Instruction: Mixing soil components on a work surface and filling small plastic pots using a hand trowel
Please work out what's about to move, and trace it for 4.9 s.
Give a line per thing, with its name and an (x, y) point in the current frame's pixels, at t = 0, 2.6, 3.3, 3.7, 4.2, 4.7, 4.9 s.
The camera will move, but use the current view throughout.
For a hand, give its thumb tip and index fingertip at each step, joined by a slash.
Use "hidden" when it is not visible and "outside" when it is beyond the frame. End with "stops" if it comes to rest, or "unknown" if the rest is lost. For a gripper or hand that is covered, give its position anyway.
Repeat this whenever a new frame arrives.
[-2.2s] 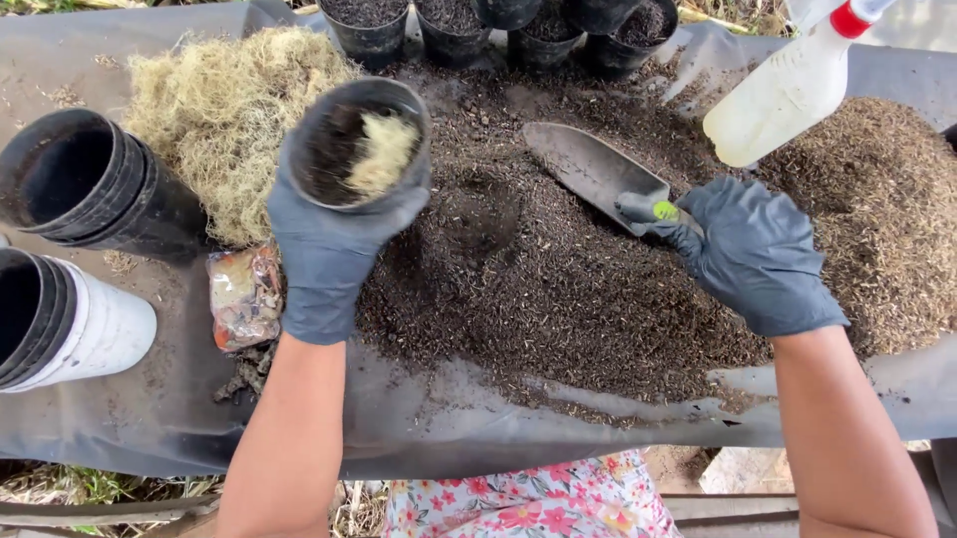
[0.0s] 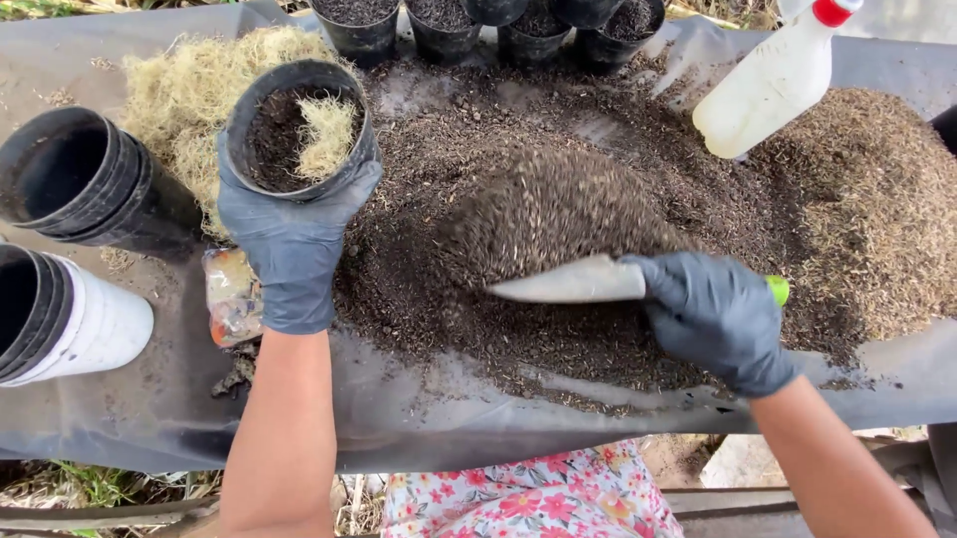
small black plastic pot with soil and fibre tuft: (298, 130) (287, 128) (377, 190) (364, 183) (335, 179) (319, 174) (315, 180)
metal hand trowel with green and grey handle: (621, 279) (529, 251) (784, 264) (786, 171) (704, 158) (576, 128) (514, 180)
left hand: (368, 150)/(253, 107) (264, 143)/(260, 99) (434, 220)/(337, 164) (424, 205)/(335, 153) (400, 195)/(305, 153) (382, 191)/(286, 148) (293, 173)/(278, 153)
right hand: (659, 280)/(629, 253) (541, 265)/(579, 287) (770, 300)/(777, 308) (784, 223)/(804, 213) (714, 197)/(721, 184) (603, 132)/(625, 152) (564, 165)/(533, 126)

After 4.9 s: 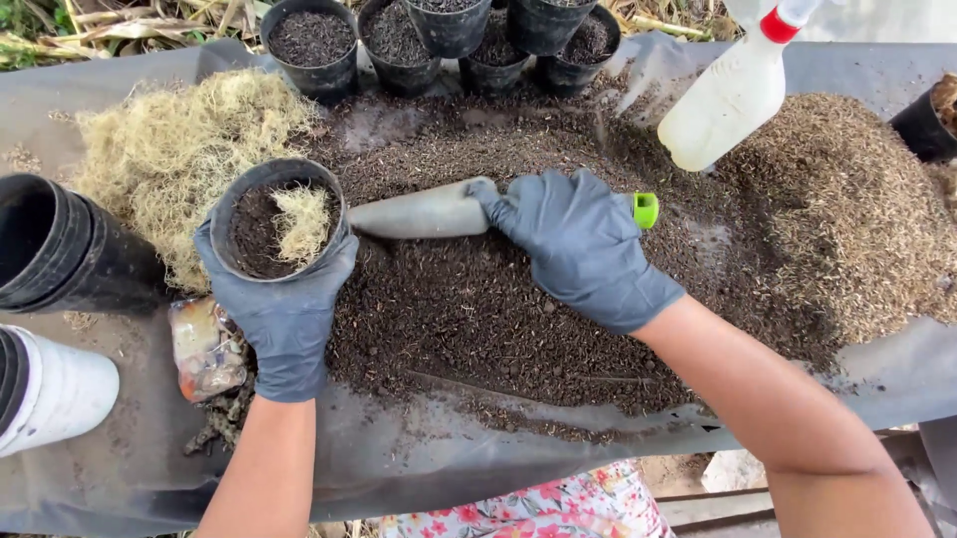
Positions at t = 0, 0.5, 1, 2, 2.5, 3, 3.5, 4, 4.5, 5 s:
small black plastic pot with soil and fibre tuft: (278, 221) (303, 224) (291, 218) (285, 212) (289, 217) (311, 224) (309, 220) (278, 218) (240, 225) (277, 224)
metal hand trowel with green and grey handle: (478, 209) (587, 226) (599, 298) (561, 216) (595, 121) (629, 108) (622, 147) (656, 212) (494, 116) (579, 126)
left hand: (252, 218)/(238, 196) (234, 210)/(270, 190) (357, 227)/(252, 197) (357, 226)/(236, 189) (361, 229)/(240, 189) (380, 238)/(264, 191) (376, 235)/(259, 192) (355, 228)/(228, 194) (326, 230)/(173, 206) (335, 240)/(222, 198)
right hand: (528, 192)/(494, 155) (666, 225)/(637, 204) (638, 320)/(623, 284) (611, 242)/(606, 210) (627, 148)/(611, 136) (652, 111)/(651, 117) (660, 166)/(639, 172) (668, 211)/(691, 237) (532, 122)/(519, 134) (585, 133)/(585, 123)

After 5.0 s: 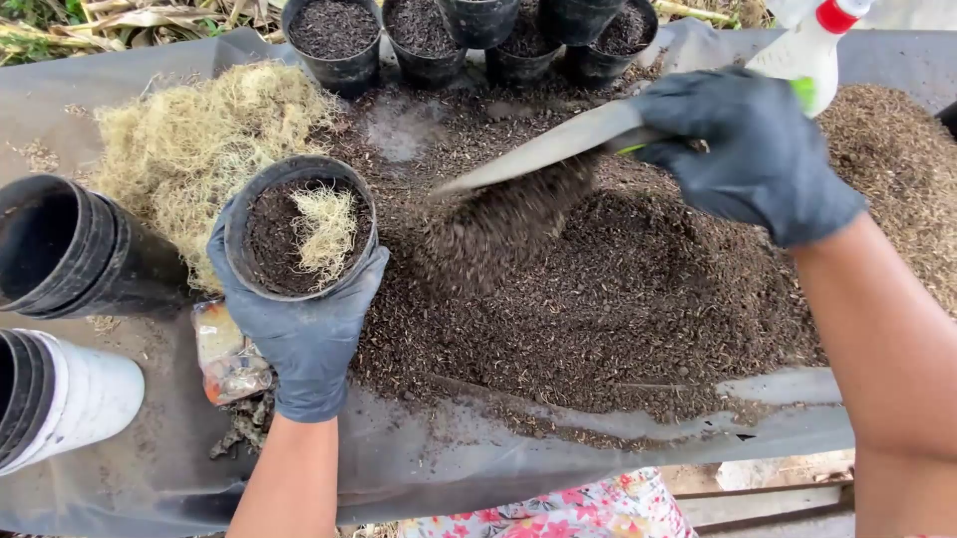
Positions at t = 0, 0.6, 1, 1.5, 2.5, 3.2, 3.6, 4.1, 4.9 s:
small black plastic pot with soil and fibre tuft: (301, 229) (315, 229) (310, 223) (307, 221) (358, 230) (363, 233) (364, 230) (350, 229) (308, 229)
metal hand trowel with green and grey handle: (613, 127) (714, 241) (632, 272) (565, 280) (740, 220) (733, 198) (656, 225) (642, 314) (539, 211)
left hand: (359, 245)/(245, 202) (388, 241)/(270, 200) (376, 236)/(263, 192) (384, 235)/(260, 199) (425, 261)/(306, 199) (430, 265)/(302, 200) (428, 266)/(303, 199) (419, 259)/(296, 194) (394, 256)/(239, 197)
right hand: (619, 135)/(619, 124) (755, 261)/(743, 245) (657, 300)/(664, 296) (587, 302)/(610, 289) (749, 239)/(761, 243) (743, 234)/(758, 235) (702, 245)/(692, 238) (686, 316)/(666, 305) (601, 181)/(578, 196)

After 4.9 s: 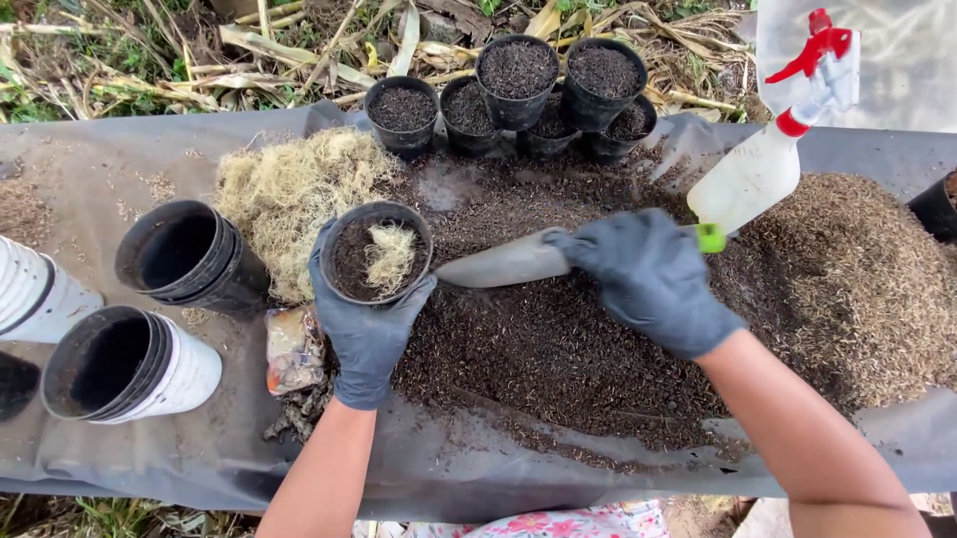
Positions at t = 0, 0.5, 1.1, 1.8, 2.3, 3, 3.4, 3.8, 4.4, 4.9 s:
small black plastic pot with soil and fibre tuft: (377, 254) (447, 266) (449, 264) (443, 262) (396, 248) (406, 252) (403, 252) (360, 244) (327, 241) (318, 239)
metal hand trowel with green and grey handle: (553, 254) (750, 256) (581, 274) (616, 228) (682, 224) (635, 269) (720, 282) (660, 356) (607, 353) (546, 360)
left hand: (437, 281)/(334, 226) (485, 303)/(415, 226) (488, 301)/(425, 223) (483, 294)/(417, 221) (446, 275)/(358, 221) (453, 281)/(372, 222) (451, 280)/(368, 223) (421, 264)/(316, 225) (392, 255)/(281, 225) (388, 250)/(271, 222)
right hand: (603, 235)/(584, 245) (754, 277)/(764, 250) (602, 284)/(561, 261) (632, 221)/(593, 185) (713, 242)/(701, 235) (686, 320)/(656, 279) (734, 308)/(733, 281) (691, 368)/(708, 348) (627, 358)/(643, 339) (565, 404)/(576, 344)

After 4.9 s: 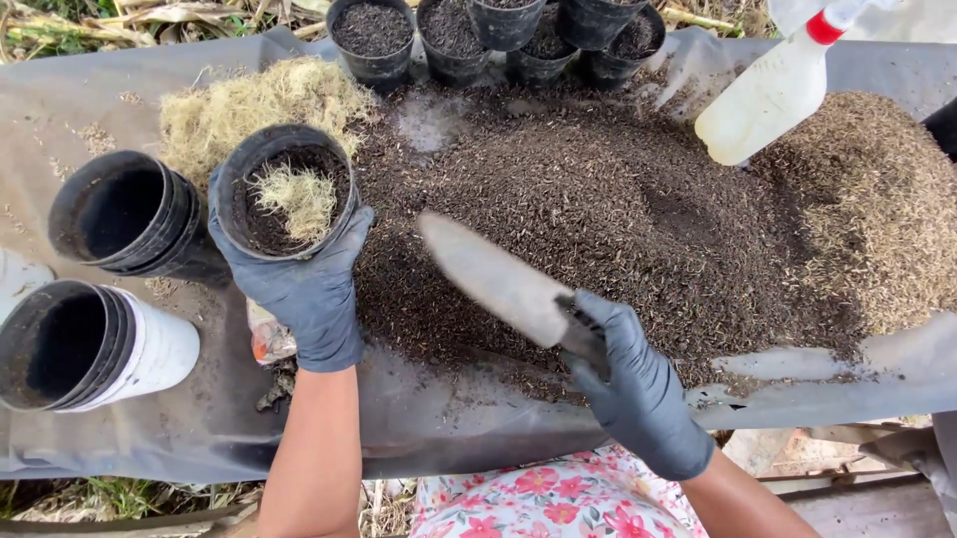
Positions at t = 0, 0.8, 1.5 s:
metal hand trowel with green and grey handle: (550, 314) (581, 273) (562, 259)
right hand: (571, 358)/(582, 295) (598, 300)/(637, 284) (583, 285)/(615, 281)

